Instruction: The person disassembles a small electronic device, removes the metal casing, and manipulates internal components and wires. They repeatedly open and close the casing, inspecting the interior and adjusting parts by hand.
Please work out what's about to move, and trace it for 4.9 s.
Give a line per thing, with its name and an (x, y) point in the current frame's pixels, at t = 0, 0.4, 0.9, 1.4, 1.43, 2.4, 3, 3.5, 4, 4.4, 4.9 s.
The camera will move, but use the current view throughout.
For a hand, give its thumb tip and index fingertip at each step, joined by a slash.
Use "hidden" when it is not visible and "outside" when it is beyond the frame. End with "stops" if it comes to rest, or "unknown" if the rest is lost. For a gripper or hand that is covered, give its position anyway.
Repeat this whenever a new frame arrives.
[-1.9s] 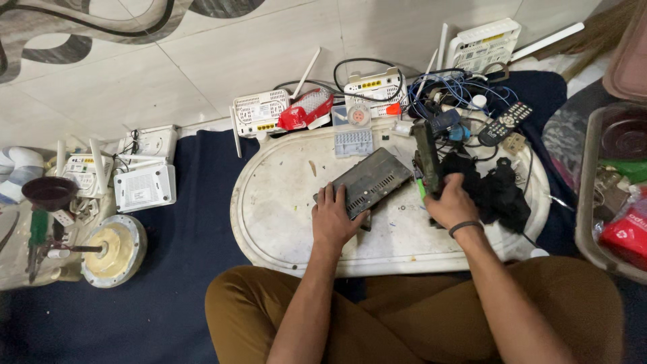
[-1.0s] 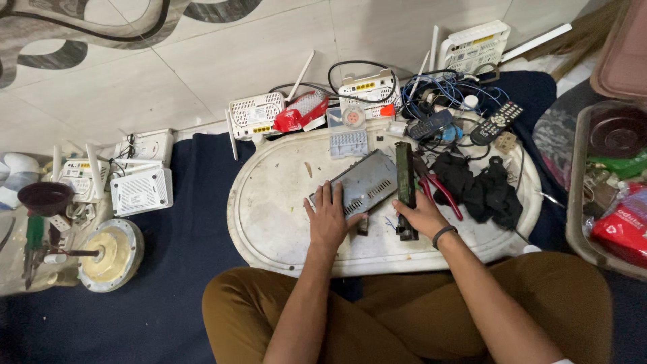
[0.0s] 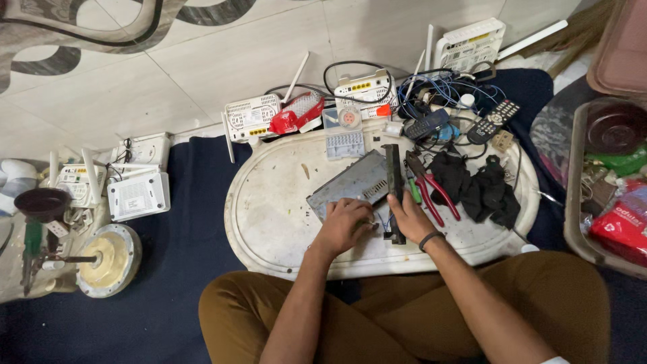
grey vented metal device casing: (350, 186) (349, 187) (349, 186) (347, 188) (347, 188) (362, 187) (364, 182) stops
long black front panel with circuit board: (395, 192) (390, 192) (392, 189) (390, 192) (390, 192) (396, 203) (392, 206) (392, 206) stops
left hand: (368, 229)/(369, 221) (376, 228)/(379, 220) (376, 239)/(386, 230) (385, 249)/(388, 224) (386, 250)/(388, 224) (352, 233)/(330, 177) (357, 224)/(328, 184) (360, 222)/(328, 184) (362, 222)/(328, 186) (362, 224)/(329, 187) (360, 227)/(332, 188)
right hand: (389, 197)/(398, 197) (387, 198)/(398, 187) (390, 195)/(400, 177) (389, 198)/(399, 180) (389, 198)/(399, 180) (384, 209)/(416, 181) (377, 216)/(413, 182) (378, 216)/(417, 181) stops

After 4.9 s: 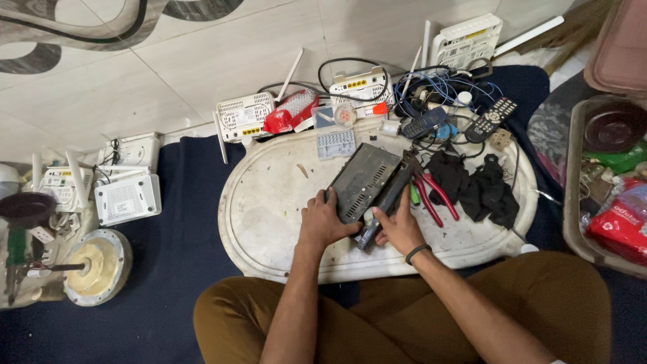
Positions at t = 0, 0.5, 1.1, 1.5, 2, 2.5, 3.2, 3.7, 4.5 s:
long black front panel with circuit board: (387, 203) (388, 202) (392, 202) (395, 202) (390, 201) (391, 201) (379, 201) (377, 196) (373, 197)
left hand: (358, 229)/(329, 189) (360, 226)/(329, 189) (354, 249)/(333, 190) (363, 242)/(334, 188) (359, 242)/(332, 187) (349, 236)/(335, 189) (376, 192)/(334, 163) (375, 183)/(340, 156) (371, 183)/(337, 158)
right hand: (375, 212)/(413, 181) (377, 210)/(411, 183) (382, 206)/(414, 180) (385, 206)/(415, 178) (382, 206)/(414, 177) (380, 207)/(416, 179) (372, 210)/(402, 180) (369, 209)/(399, 174) (382, 178)/(404, 160)

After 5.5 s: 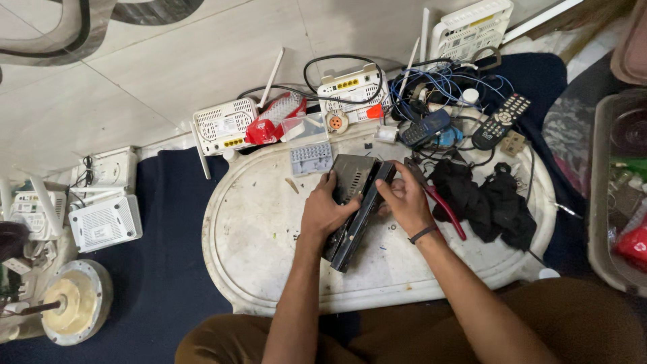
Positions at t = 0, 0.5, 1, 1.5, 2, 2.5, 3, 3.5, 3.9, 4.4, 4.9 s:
left hand: (359, 200)/(330, 174) (358, 201)/(330, 173) (356, 200)/(332, 173) (358, 200)/(329, 173) (359, 203)/(329, 173) (358, 202)/(329, 173) (356, 202)/(329, 172) (354, 198)/(328, 167) (367, 218)/(328, 169) (362, 211)/(327, 170) (362, 210)/(328, 170)

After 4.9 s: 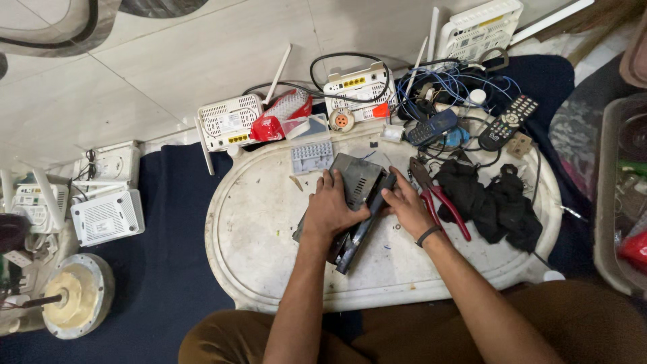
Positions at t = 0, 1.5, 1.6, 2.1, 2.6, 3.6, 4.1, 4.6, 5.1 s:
grey vented metal device casing: (344, 202) (343, 204) (343, 204) (340, 208) (337, 205) (344, 209) (350, 225) (349, 230) (351, 234)
long black front panel with circuit board: (365, 220) (366, 224) (367, 224) (365, 227) (360, 223) (366, 228) (380, 234) (385, 240) (383, 242)
left hand: (366, 210)/(331, 169) (373, 205)/(329, 169) (374, 204)/(328, 170) (367, 206)/(328, 173) (362, 196)/(327, 171) (383, 217)/(326, 171) (338, 185)/(337, 180) (337, 193)/(340, 181) (339, 190)/(337, 177)

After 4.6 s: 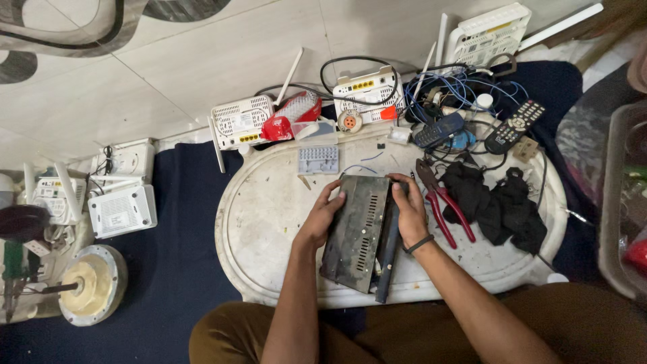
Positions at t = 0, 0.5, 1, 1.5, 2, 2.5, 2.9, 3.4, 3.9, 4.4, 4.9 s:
grey vented metal device casing: (355, 232) (357, 235) (358, 235) (357, 235) (357, 235) (341, 212) (351, 213) (346, 212) (346, 213) (347, 209) (346, 203)
long black front panel with circuit board: (390, 242) (388, 244) (389, 244) (386, 244) (388, 243) (373, 206) (383, 210) (380, 211) (380, 212) (382, 207) (382, 198)
left hand: (343, 194)/(346, 183) (346, 192)/(344, 179) (350, 193)/(341, 182) (348, 193)/(343, 180) (348, 192)/(347, 177) (314, 182)/(310, 168) (325, 186)/(315, 174) (319, 185)/(317, 170) (320, 184)/(318, 171) (326, 185)/(304, 174) (391, 250)/(344, 196)
right hand: (395, 185)/(390, 178) (396, 185)/(390, 176) (396, 184)/(390, 176) (393, 186)/(391, 176) (395, 186)/(402, 167) (366, 214)/(374, 185) (378, 205)/(377, 188) (373, 206)/(372, 187) (371, 209)/(372, 188) (376, 205)/(375, 187) (380, 202)/(374, 188)

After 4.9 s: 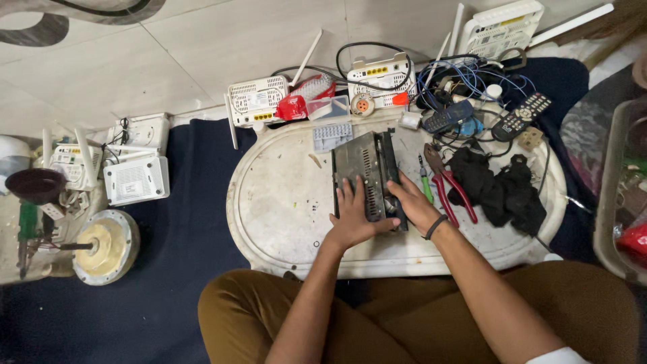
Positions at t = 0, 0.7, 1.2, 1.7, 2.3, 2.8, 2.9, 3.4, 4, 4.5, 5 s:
long black front panel with circuit board: (392, 181) (382, 181) (391, 179) (393, 180) (407, 175) (410, 172) (410, 170) (411, 167) (405, 168) (392, 169) (386, 170)
left hand: (399, 228)/(356, 177) (374, 211)/(343, 176) (375, 212)/(351, 177) (379, 216)/(355, 176) (376, 214)/(356, 174) (355, 212)/(350, 177) (354, 211)/(349, 175) (348, 210)/(347, 174) (348, 208)/(348, 173) (351, 208)/(349, 173) (355, 208)/(350, 172)
right hand: (390, 184)/(385, 171) (375, 183)/(380, 163) (381, 181)/(387, 162) (383, 178)/(393, 160) (399, 170)/(393, 162) (410, 165)/(399, 164) (414, 164)/(401, 165) (414, 162)/(400, 162) (406, 166)/(392, 157) (390, 176)/(389, 153) (375, 183)/(389, 149)

